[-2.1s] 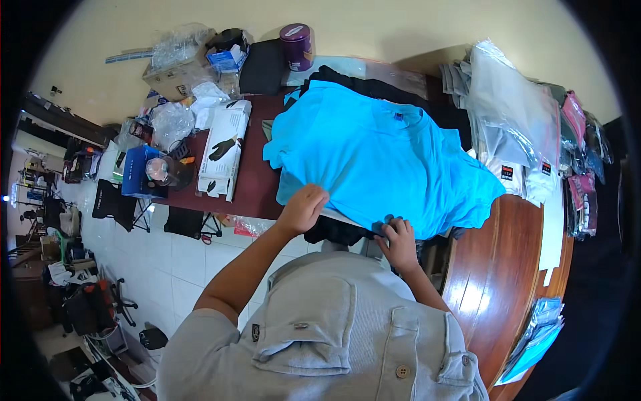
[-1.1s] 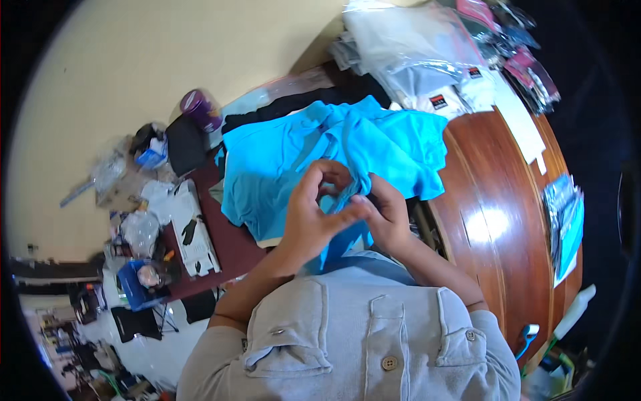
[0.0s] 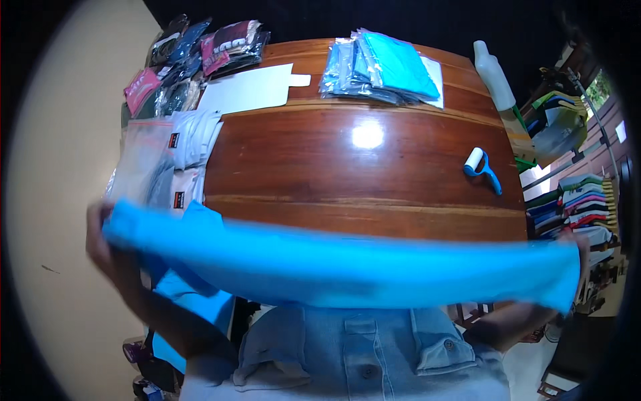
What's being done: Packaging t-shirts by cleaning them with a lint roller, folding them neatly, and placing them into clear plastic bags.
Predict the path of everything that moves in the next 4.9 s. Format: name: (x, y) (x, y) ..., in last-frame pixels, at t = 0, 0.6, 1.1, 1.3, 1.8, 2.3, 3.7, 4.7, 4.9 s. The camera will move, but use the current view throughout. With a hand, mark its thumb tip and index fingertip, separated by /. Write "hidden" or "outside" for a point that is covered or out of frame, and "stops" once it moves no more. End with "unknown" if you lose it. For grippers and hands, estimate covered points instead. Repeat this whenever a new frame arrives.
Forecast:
bright blue t-shirt: (335, 266) (345, 164) (348, 166) (350, 171) (358, 180) (350, 56) (338, 186) (334, 193) (334, 193)
lint roller with blue handle: (481, 166) (481, 166) (481, 166) (481, 166) (481, 166) (481, 166) (481, 166) (317, 201) (287, 224)
left hand: (115, 215)/(111, 209) (262, 198)/(244, 190) (252, 219)/(248, 223) (254, 230)/(252, 231) (224, 228)/(226, 222) (133, 41)/(151, 34) (241, 261)/(236, 254) (237, 222)/(225, 215) (235, 222)/(224, 214)
right hand: (563, 246)/(564, 234) (443, 201)/(451, 201) (454, 206)/(452, 209) (453, 206)/(456, 213) (484, 203)/(484, 206) (544, 70)/(542, 63) (455, 249)/(460, 244) (345, 208)/(332, 196) (312, 225)/(296, 216)

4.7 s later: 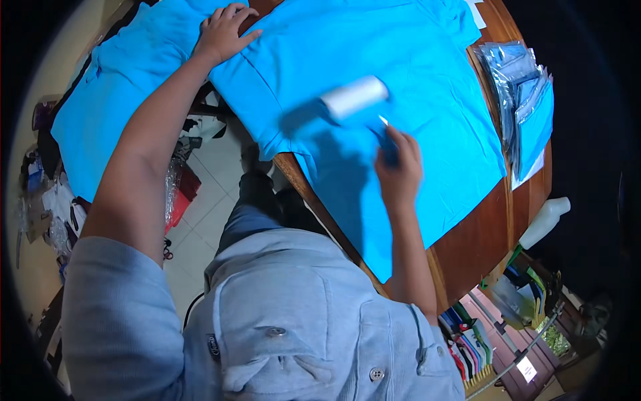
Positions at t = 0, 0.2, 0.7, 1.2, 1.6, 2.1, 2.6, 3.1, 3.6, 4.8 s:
lint roller with blue handle: (366, 110) (311, 94) (394, 209) (426, 141) (402, 80) (481, 149) (371, 3) (487, 180) (377, 251) (301, 66)
left hand: (257, 31)/(253, 13) (255, 30)/(253, 12) (257, 35)/(251, 16) (254, 33)/(253, 22) (256, 41)/(254, 26) (248, 45)/(247, 28) (242, 41)/(243, 25) (245, 38)/(246, 22) (245, 34)/(246, 22) (250, 31)/(250, 24)
right hand: (381, 152)/(388, 129) (332, 125)/(331, 99) (400, 238)/(410, 219) (445, 167)/(446, 148) (425, 107)/(426, 89) (486, 172)/(493, 156) (396, 21)/(392, 5) (483, 197)/(493, 193) (353, 266)/(373, 266) (331, 98)/(325, 75)

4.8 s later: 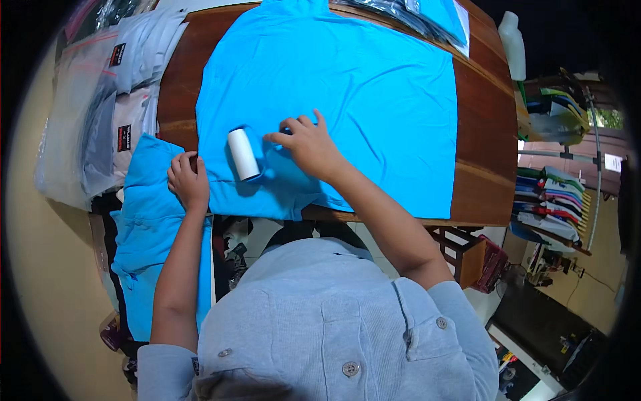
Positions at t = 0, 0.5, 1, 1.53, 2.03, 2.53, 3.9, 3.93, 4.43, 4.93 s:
bright blue t-shirt: (330, 112) (330, 112) (329, 107) (364, 203) (334, 87) (335, 120) (364, 97) (362, 99) (349, 115) (347, 122)
lint roller with blue handle: (255, 150) (467, 199) (488, 176) (488, 176) (488, 176) (488, 176) (488, 176) (488, 176) (488, 176) (483, 157)
left hand: (199, 159)/(193, 155) (187, 167)/(179, 163) (211, 203)/(208, 199) (116, 347)/(107, 316) outside (201, 187)/(189, 191) (185, 156)/(180, 152) (193, 159)/(186, 155) (218, 195)/(205, 182) (233, 147)/(227, 128)
right hand: (294, 147)/(275, 138) (474, 213)/(478, 201) (447, 205)/(455, 192) (518, 248)/(514, 246) (511, 83)/(520, 82) (421, 221)/(434, 221) (468, 186)/(475, 177) (463, 186)/(469, 178) (459, 203)/(470, 197) (485, 172)/(486, 161)

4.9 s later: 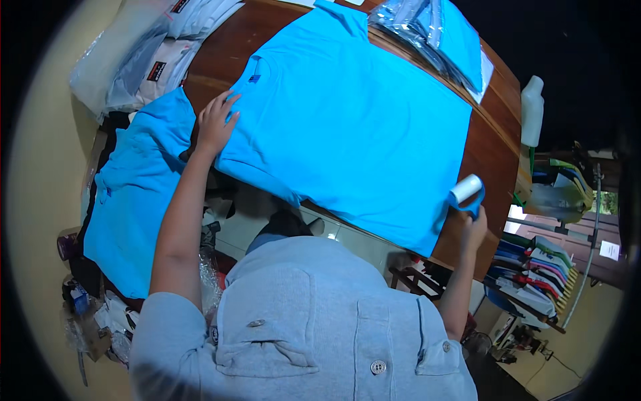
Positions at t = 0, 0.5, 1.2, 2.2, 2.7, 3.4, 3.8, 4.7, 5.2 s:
bright blue t-shirt: (351, 130) (351, 130) (351, 130) (351, 130) (351, 130) (352, 130) (322, 178) (360, 129) (357, 150)
lint roller with blue handle: (469, 197) (361, 176) (293, 90) (409, 87) (483, 173) stops
left hand: (238, 112)/(239, 96) (258, 74)/(266, 58) (253, 74)/(261, 58) unknown
right hand: (467, 213)/(471, 202) (380, 188)/(377, 179) (326, 95)/(322, 92) (425, 95)/(422, 90) (480, 185)/(495, 182) (425, 242)/(430, 251) (488, 314)/(488, 301) (413, 236)/(428, 241) (480, 265)/(477, 265)

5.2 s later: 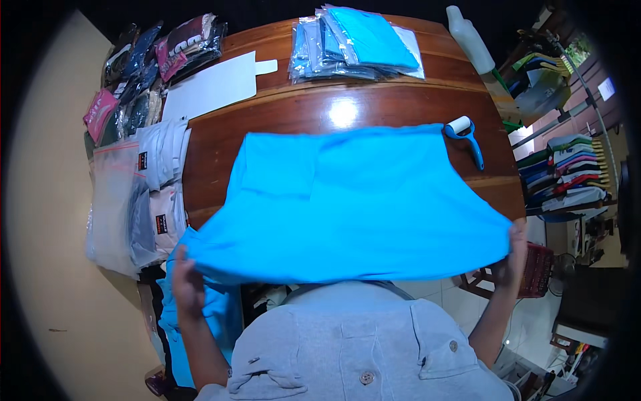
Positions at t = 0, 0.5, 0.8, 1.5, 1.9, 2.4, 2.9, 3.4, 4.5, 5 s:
bright blue t-shirt: (351, 203) (321, 77) (318, 92) (331, 161) (330, 183) stops
lint roller with blue handle: (464, 134) (464, 134) (464, 134) (464, 134) (464, 134) (466, 131) (280, 206) (425, 203) (266, 150) (414, 102)
left hand: (189, 258)/(188, 242) (83, 78)/(99, 64) (89, 160)/(102, 137) (241, 248)/(231, 242) (229, 261)/(218, 254) (232, 229)/(220, 221) stops
right hand: (507, 221)/(506, 222) (557, 73)/(557, 73) (554, 136)/(557, 132) (455, 219)/(463, 216) (470, 209)/(479, 201) (475, 151)/(476, 136) (321, 196)/(301, 193) (455, 211)/(441, 203) (301, 143)/(282, 139) (434, 108)/(424, 97)

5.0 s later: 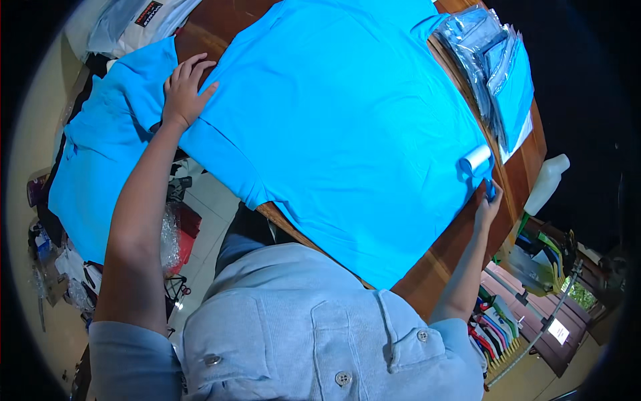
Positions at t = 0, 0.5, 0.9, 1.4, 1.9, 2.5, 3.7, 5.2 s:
bright blue t-shirt: (340, 130) (340, 130) (340, 130) (340, 130) (358, 129) (360, 134) (360, 112) (360, 137)
lint roller with blue handle: (481, 167) (387, 39) (484, 207) (485, 217) stops
left hand: (215, 82)/(211, 63) (212, 80)/(209, 61) (212, 79)/(209, 61) (204, 75)/(201, 58) (204, 166)/(204, 154) (147, 84)/(168, 88) (243, 92)/(255, 67) (250, 90)/(254, 80)
right hand: (484, 189)/(489, 174) (409, 76)/(411, 53) (478, 231)/(488, 219) (440, 245)/(454, 244) (379, 283)/(387, 276) (407, 286)/(406, 286) (399, 227)/(422, 217) (318, 161)/(330, 150)

